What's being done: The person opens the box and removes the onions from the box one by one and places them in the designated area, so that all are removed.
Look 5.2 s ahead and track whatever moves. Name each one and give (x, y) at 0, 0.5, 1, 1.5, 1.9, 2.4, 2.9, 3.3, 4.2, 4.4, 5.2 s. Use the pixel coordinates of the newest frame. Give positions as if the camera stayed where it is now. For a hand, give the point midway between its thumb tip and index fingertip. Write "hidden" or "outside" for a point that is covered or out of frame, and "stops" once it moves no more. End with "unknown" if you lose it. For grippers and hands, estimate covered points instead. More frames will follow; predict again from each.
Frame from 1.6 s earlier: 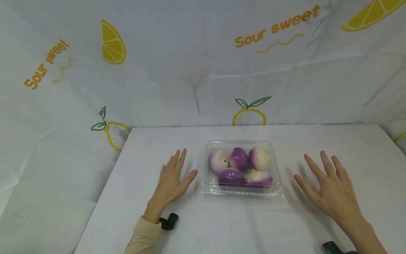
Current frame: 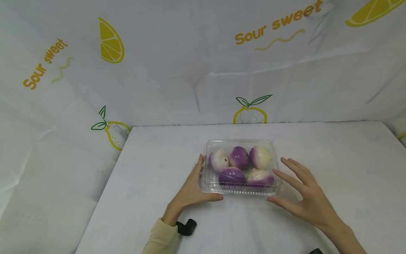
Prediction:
right hand: (279, 187) (274, 190) (274, 190) (273, 191) (270, 192) (258, 189) (250, 188) (242, 188) (232, 186) stops

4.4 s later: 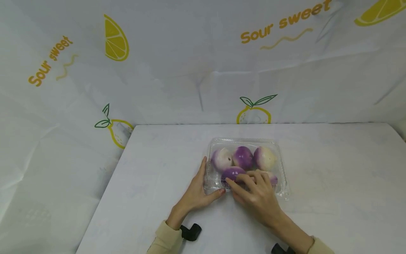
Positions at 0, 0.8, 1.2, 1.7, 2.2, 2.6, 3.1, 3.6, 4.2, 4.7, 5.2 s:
clear plastic clamshell box: (246, 167) (247, 168) (247, 167) (247, 167) (247, 167) (247, 166) (247, 166) (251, 166) (252, 167) (251, 175) (251, 182)
left hand: (218, 173) (218, 173) (219, 173) (217, 172) (216, 173) (216, 173) (217, 173) (219, 173) (221, 174) (221, 182) (224, 187)
right hand: (234, 186) (233, 184) (233, 184) (233, 180) (231, 181) (232, 180) (233, 181) (240, 165) (243, 166) (242, 169) (242, 173)

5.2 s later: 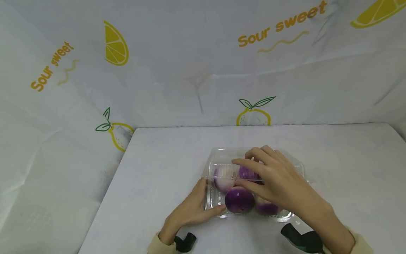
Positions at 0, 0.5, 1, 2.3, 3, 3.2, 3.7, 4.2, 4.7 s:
clear plastic clamshell box: (250, 183) (252, 183) (252, 183) (251, 176) stops
right hand: (240, 175) (247, 170) (269, 157) (291, 124) (281, 139) (279, 143) (281, 155) (275, 165) (267, 175)

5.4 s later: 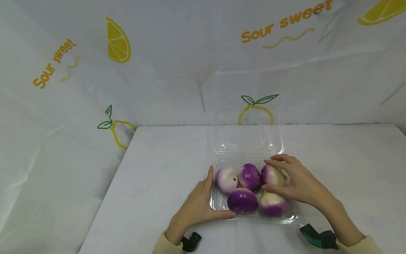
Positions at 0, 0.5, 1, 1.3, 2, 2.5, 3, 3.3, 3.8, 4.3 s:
purple and white onion: (273, 176) (273, 176) (274, 175) (274, 175) (280, 165) (294, 160) (307, 160) (311, 160) (312, 167) (310, 168)
right hand: (269, 176) (270, 175) (271, 176) (272, 175) (283, 168) (300, 163) (313, 163) (316, 163) (318, 169) (314, 171)

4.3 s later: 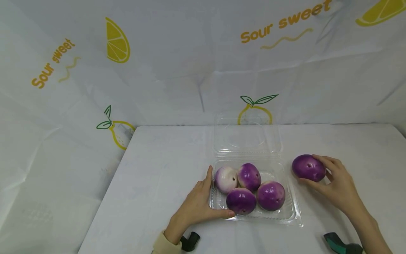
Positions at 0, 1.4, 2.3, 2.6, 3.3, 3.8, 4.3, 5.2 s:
purple and white onion: (271, 196) (271, 196) (271, 196) (271, 196) (272, 197) (271, 197) (272, 195) (304, 175)
right hand: (313, 170) (313, 171) (298, 179) (281, 192) (271, 199) (270, 200) (270, 198) (304, 178)

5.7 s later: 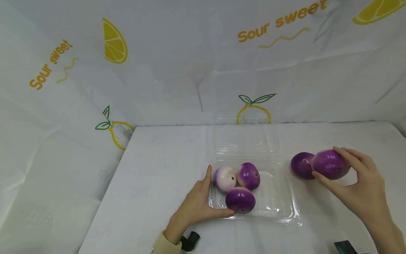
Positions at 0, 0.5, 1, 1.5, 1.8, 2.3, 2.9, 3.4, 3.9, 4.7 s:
purple and white onion: (331, 164) (340, 163) (343, 167) (341, 169) stops
right hand: (332, 164) (343, 160) (347, 164) (343, 167) (343, 166) (341, 168) (343, 169) (342, 168) (346, 167) (323, 164)

